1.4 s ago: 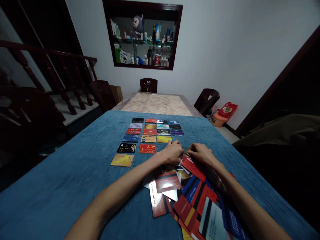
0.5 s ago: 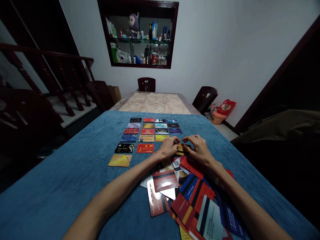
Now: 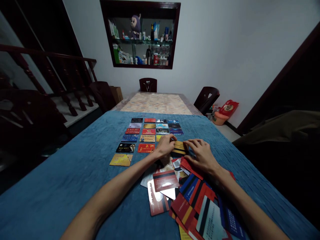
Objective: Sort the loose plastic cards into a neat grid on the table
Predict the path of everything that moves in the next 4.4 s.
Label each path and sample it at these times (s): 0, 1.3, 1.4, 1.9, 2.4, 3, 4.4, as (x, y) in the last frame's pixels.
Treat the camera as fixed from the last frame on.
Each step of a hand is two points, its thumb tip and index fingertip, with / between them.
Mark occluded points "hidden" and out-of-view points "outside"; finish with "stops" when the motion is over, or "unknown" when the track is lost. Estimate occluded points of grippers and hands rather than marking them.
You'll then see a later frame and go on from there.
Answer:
gold plastic card: (179, 147) (184, 155) (184, 155) (183, 151) (182, 150) (182, 146) (178, 146)
left hand: (173, 142)/(177, 141) (182, 159)/(183, 154) (180, 159)/(182, 154) (173, 150)/(179, 152) (172, 149)/(179, 149) (171, 145)/(177, 144) (168, 148)/(173, 141)
right hand: (186, 154)/(183, 143) (188, 159)/(184, 154) (188, 158)/(185, 155) (190, 153)/(185, 153) (192, 151)/(185, 146) (191, 151)/(187, 142) (186, 149)/(183, 142)

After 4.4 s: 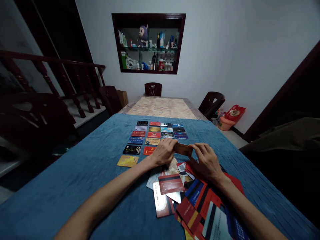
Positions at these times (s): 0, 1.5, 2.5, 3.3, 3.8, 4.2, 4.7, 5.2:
gold plastic card: (183, 149) (156, 128) (154, 129) stops
left hand: (173, 151)/(178, 144) (151, 131)/(154, 126) (149, 131)/(151, 131) (150, 131)/(150, 132) (149, 131)/(150, 133) (147, 132)/(150, 133) (148, 131)/(152, 130) (155, 145)/(157, 147)
right hand: (192, 153)/(189, 145) (164, 131)/(162, 128) (160, 132)/(160, 131) (160, 132)/(159, 132) (160, 132)/(159, 131) (160, 131)/(160, 130) (167, 137)/(164, 137) (174, 150)/(172, 150)

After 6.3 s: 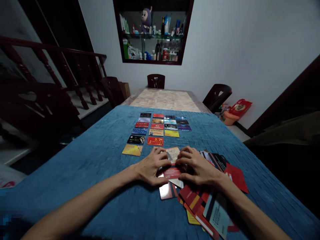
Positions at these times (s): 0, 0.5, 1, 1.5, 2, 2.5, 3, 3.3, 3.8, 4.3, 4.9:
dark red card with text and magnetic stripe: (173, 172) (174, 168) (175, 159) (176, 154) (179, 156) (174, 159) (171, 157) (172, 156) (171, 157) (171, 155) (171, 153)
left hand: (168, 183)/(172, 168) (168, 173)/(169, 169) (167, 158)/(168, 160) (165, 156)/(168, 159) (167, 157)/(172, 152) (169, 161)/(174, 159) (163, 157)/(165, 158) (162, 156)/(163, 157) (162, 157)/(168, 152) (162, 157)/(168, 150) (162, 158)/(169, 147)
right hand: (177, 178)/(176, 168) (177, 177)/(173, 165) (180, 160)/(177, 159) (183, 154)/(181, 154) (183, 155)/(177, 153) (175, 160)/(171, 158) (181, 157)/(177, 157) (183, 157)/(176, 154) (180, 157)/(175, 153) (179, 158)/(174, 148) (178, 158)/(175, 144)

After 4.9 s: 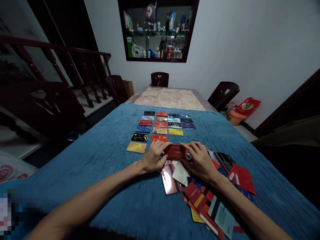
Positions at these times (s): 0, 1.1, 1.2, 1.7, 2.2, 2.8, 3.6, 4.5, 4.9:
dark red card with text and magnetic stripe: (175, 151) (170, 147) (168, 144) (155, 126) (147, 120) stops
left hand: (166, 155)/(173, 144) (163, 151)/(168, 139) (161, 148)/(166, 137) (149, 131)/(154, 123) (142, 123)/(146, 118) (142, 125)/(144, 121) (141, 125)/(143, 124) (141, 122)/(142, 124) (142, 118)/(144, 120)
right hand: (182, 157)/(179, 142) (178, 153)/(175, 141) (176, 150)/(173, 138) (162, 133)/(160, 123) (154, 125)/(153, 120) (152, 126)/(151, 123) (152, 127)/(151, 125) (154, 125)/(151, 122) (164, 124)/(162, 125)

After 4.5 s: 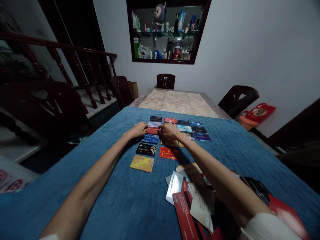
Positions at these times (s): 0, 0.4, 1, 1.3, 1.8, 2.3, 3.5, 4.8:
red card with gold emblem: hidden hidden (229, 187) (229, 187) hidden hidden (212, 172) (205, 167)
left hand: (146, 129)/(148, 131) (149, 125)/(150, 127) (168, 133)/(168, 136) (184, 148)/(184, 152) (252, 208)/(231, 192) (252, 203)/(236, 186) (202, 177)/(202, 177) (190, 167)/(198, 162)
right hand: (162, 133)/(159, 130) (174, 134)/(171, 134) (201, 150)/(199, 151) (218, 160)/(215, 161) (230, 172)/(220, 171) (227, 175)/(220, 176) (221, 169)/(213, 167) (220, 170)/(213, 162)

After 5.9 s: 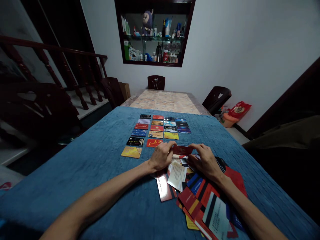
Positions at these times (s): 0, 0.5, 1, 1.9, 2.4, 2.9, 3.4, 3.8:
red card with gold emblem: (182, 150) (182, 149) (182, 150) (176, 141) (163, 127) (158, 126) stops
left hand: (171, 151)/(176, 147) (171, 149)/(177, 145) (174, 154)/(178, 143) (167, 145)/(171, 137) (156, 130)/(160, 124) (153, 128)/(155, 126) (151, 129)/(153, 129) (151, 129)/(153, 130)
right hand: (191, 153)/(188, 147) (189, 154)/(188, 145) (189, 155)/(188, 145) (182, 147)/(180, 136) (169, 133)/(167, 124) (165, 129)/(163, 126) (163, 131)/(162, 129) (163, 131)/(161, 130)

